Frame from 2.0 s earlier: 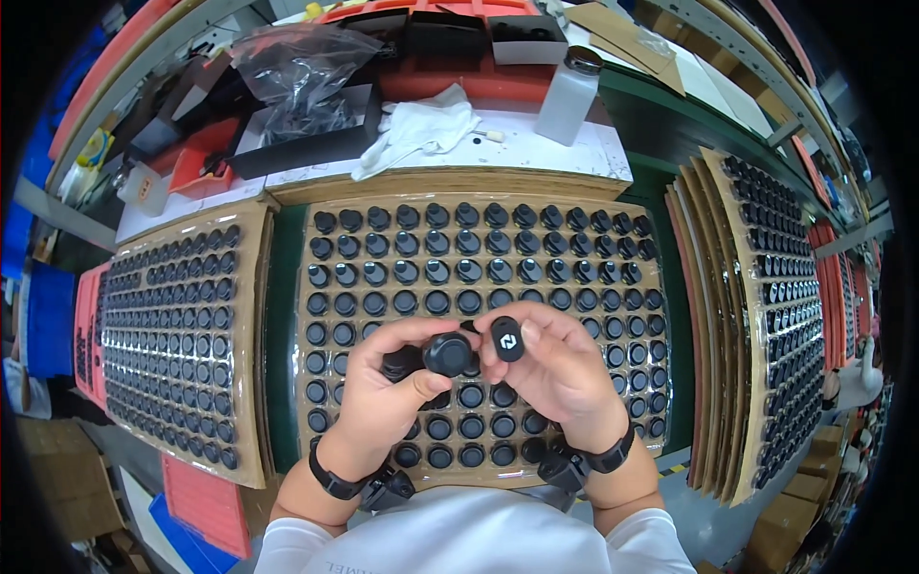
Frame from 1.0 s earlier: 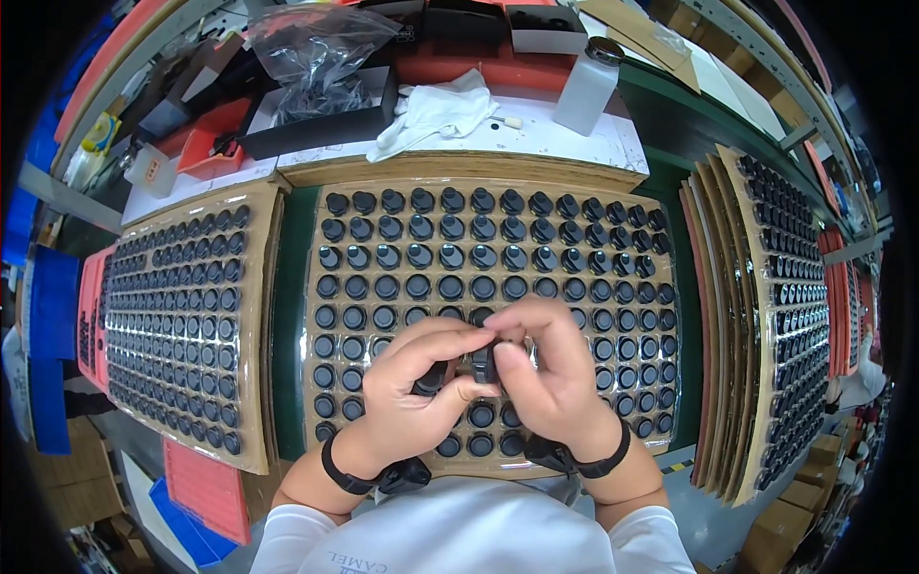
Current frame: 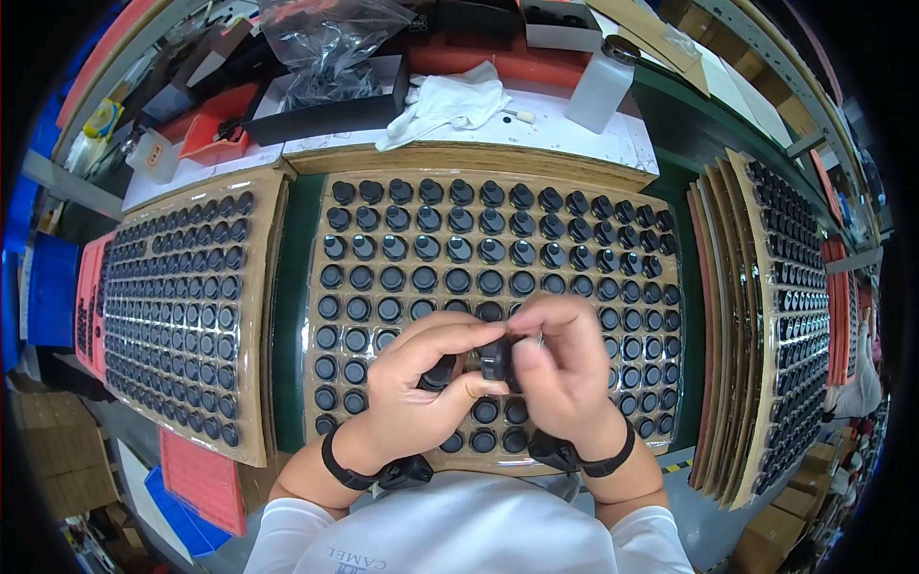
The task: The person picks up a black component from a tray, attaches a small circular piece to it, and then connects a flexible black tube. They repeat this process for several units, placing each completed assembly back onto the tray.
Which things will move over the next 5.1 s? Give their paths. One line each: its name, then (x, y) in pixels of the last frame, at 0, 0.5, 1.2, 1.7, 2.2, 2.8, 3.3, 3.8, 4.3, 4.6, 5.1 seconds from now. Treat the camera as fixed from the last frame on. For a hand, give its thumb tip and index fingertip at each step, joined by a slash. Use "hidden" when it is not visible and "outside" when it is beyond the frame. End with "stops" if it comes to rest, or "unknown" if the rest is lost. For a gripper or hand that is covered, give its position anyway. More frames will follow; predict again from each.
round black component: (494, 360) (493, 356) (545, 317) (673, 269) (663, 259) stops
round black component: (332, 276) (332, 276) (332, 276) (332, 276) (332, 276) (332, 276) (332, 276) (332, 276) (378, 255) (516, 332) (496, 342)
stack of black oval pieces: (437, 373) (435, 371) (440, 360) (453, 359) (449, 365) (478, 371) (504, 338) (480, 405) (444, 379) (418, 329) (436, 337)
black oval logo piece: (511, 359) (513, 357) (559, 317) (674, 266) stops
left hand: (503, 382)/(494, 330) (505, 382)/(492, 327) (502, 384)/(488, 304) (454, 358)/(490, 311) (420, 310)/(492, 281) (460, 300)/(527, 293) (494, 319)/(521, 361) (474, 387)/(511, 426) (434, 390)/(482, 406) (472, 346)/(471, 310) (492, 367)/(493, 317)
right hand: (516, 353)/(521, 316) (532, 357)/(533, 312) (556, 333)/(561, 301) (675, 272)/(684, 262) (558, 330)/(558, 297) (499, 371)/(497, 338) (507, 352)/(496, 314) (354, 288)/(350, 269) (388, 263)/(392, 253) (528, 320)/(527, 294) (538, 348)/(528, 317)

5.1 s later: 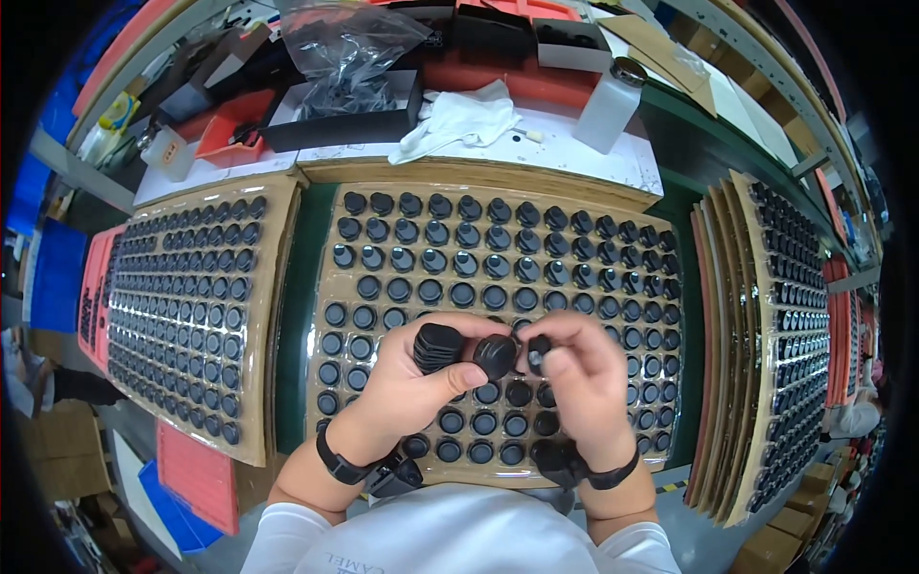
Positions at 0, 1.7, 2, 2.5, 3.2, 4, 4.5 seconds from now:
round black component: (495, 354) (503, 375) (494, 368) (519, 352) (340, 283) stops
stack of black oval pieces: (438, 347) (443, 386) (436, 378) (447, 359) (495, 392) (448, 329) (477, 349)
black oval logo piece: (538, 353) (519, 378) (511, 369) (533, 349) (338, 279) stops
left hand: (491, 378)/(494, 331) (501, 395)/(491, 350) (495, 391)/(487, 344) (505, 379)/(494, 333) (530, 427)/(508, 398) (490, 334)/(499, 341) (507, 362)/(511, 359)
right hand: (535, 362)/(527, 331) (534, 364)/(530, 328) (521, 379)/(526, 326) (523, 361)/(526, 329) (349, 282)/(358, 270) (444, 309)/(446, 305) (381, 286)/(378, 268)

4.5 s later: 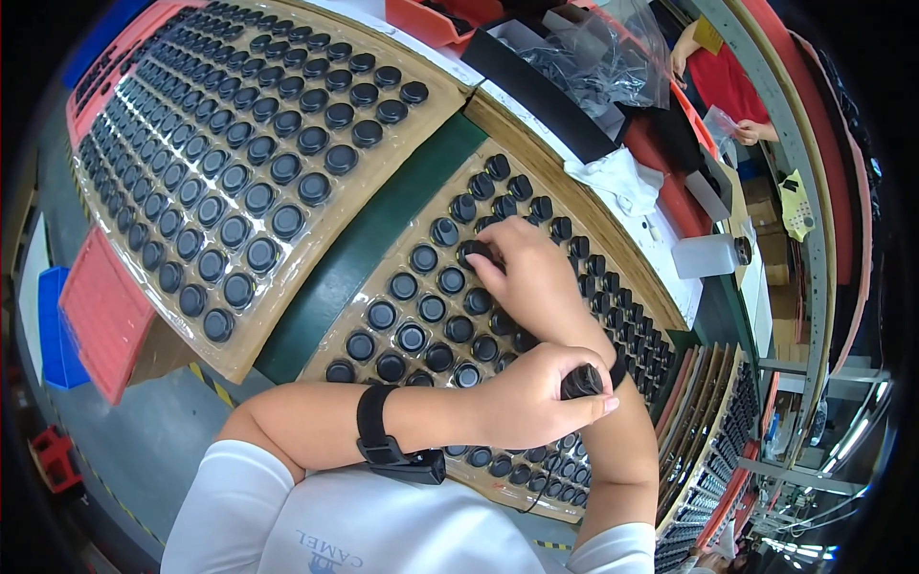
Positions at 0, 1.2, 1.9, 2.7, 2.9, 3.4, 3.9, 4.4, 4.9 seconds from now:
round black component: (471, 254) (604, 393) (605, 395) (610, 397) (609, 394) (616, 391) (502, 277) (490, 265) (477, 254)
stack of black oval pieces: (582, 383) (560, 375) (559, 387) (562, 389) (562, 387) (565, 383) (580, 419) (564, 416) (565, 366)
black oval logo piece: hidden (649, 401) (644, 402) (626, 401) (633, 397) (631, 394) (515, 277) (497, 264) (479, 251)
left hand: (609, 407)/(605, 404) (585, 417)/(608, 377) (585, 407)/(613, 375) (587, 410)/(616, 376) (589, 411)/(618, 375) (596, 411)/(619, 368) (605, 442)/(597, 436) (588, 438)/(571, 438) (591, 387)/(573, 401)
right hand: (480, 259)/(486, 241) (668, 405)/(643, 381) (644, 394)/(640, 368) (649, 402)/(650, 374) (645, 401)/(646, 366) (604, 406)/(626, 377) (527, 284)/(528, 274) (473, 258)/(491, 245) (590, 380)/(572, 353)

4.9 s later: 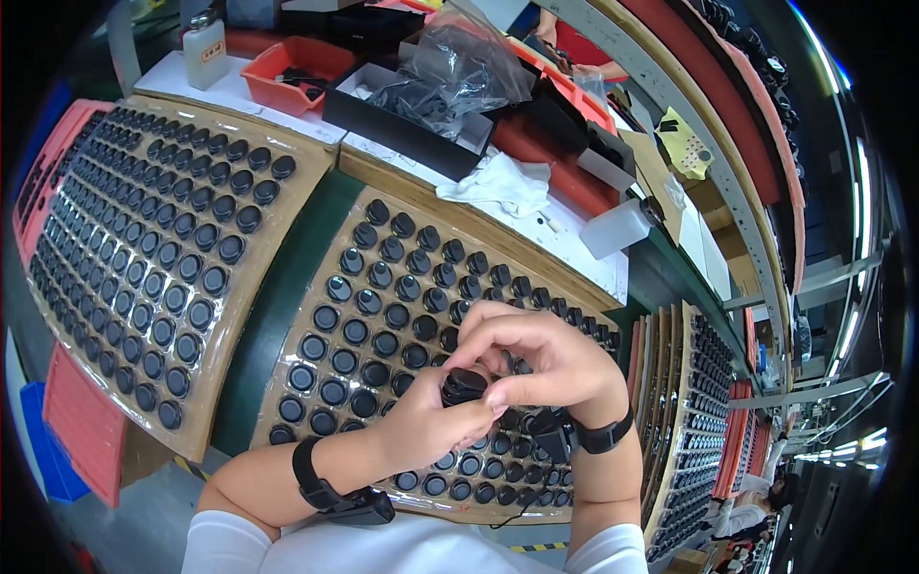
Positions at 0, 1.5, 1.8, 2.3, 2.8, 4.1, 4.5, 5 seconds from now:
round black component: (396, 316) (520, 344) (525, 395) (521, 401) (524, 408) (518, 411) (521, 406) (426, 330)
stack of black oval pieces: (464, 387) (479, 404) (470, 396) (459, 390) (458, 423) (456, 427) (460, 417) (492, 436)
black oval logo piece: hidden hidden hidden (564, 399) (536, 405) (546, 406) (537, 405) (436, 325)
left hand: (501, 400)/(487, 417) (517, 423)/(496, 427) (521, 412)/(522, 379) (511, 421)/(522, 387) (512, 433)/(516, 386) (509, 428)/(515, 388) (510, 426)/(513, 382) (520, 444)/(506, 438)
right hand: (486, 396)/(466, 374) (522, 357)/(531, 330) (528, 407)/(543, 383) (592, 400)/(556, 374) (556, 421)/(561, 383) (560, 416)/(551, 375) (519, 424)/(537, 384) (444, 333)/(447, 318)

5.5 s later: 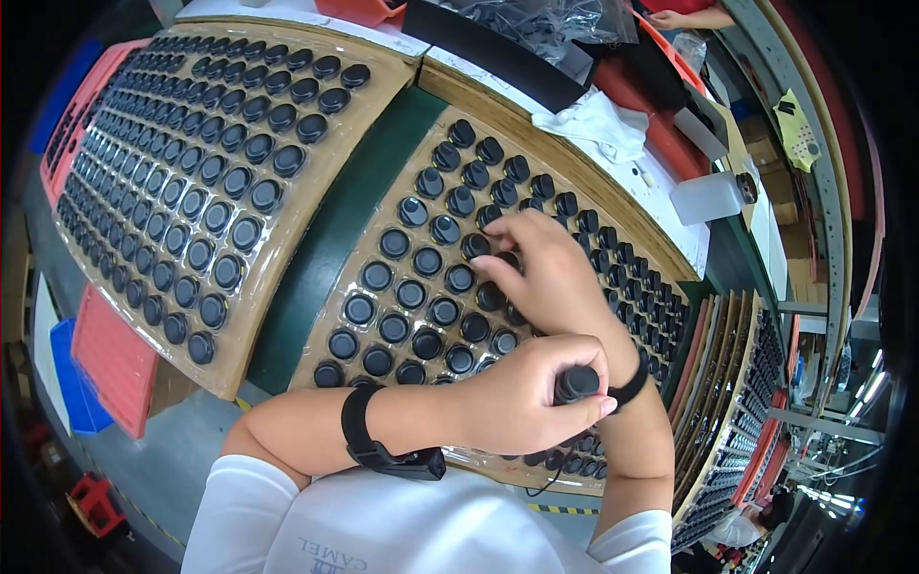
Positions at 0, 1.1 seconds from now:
round black component: (507, 263) (547, 274)
stack of black oval pieces: (577, 383) (560, 377)
right hand: (493, 254)/(504, 234) (552, 291)/(558, 270)

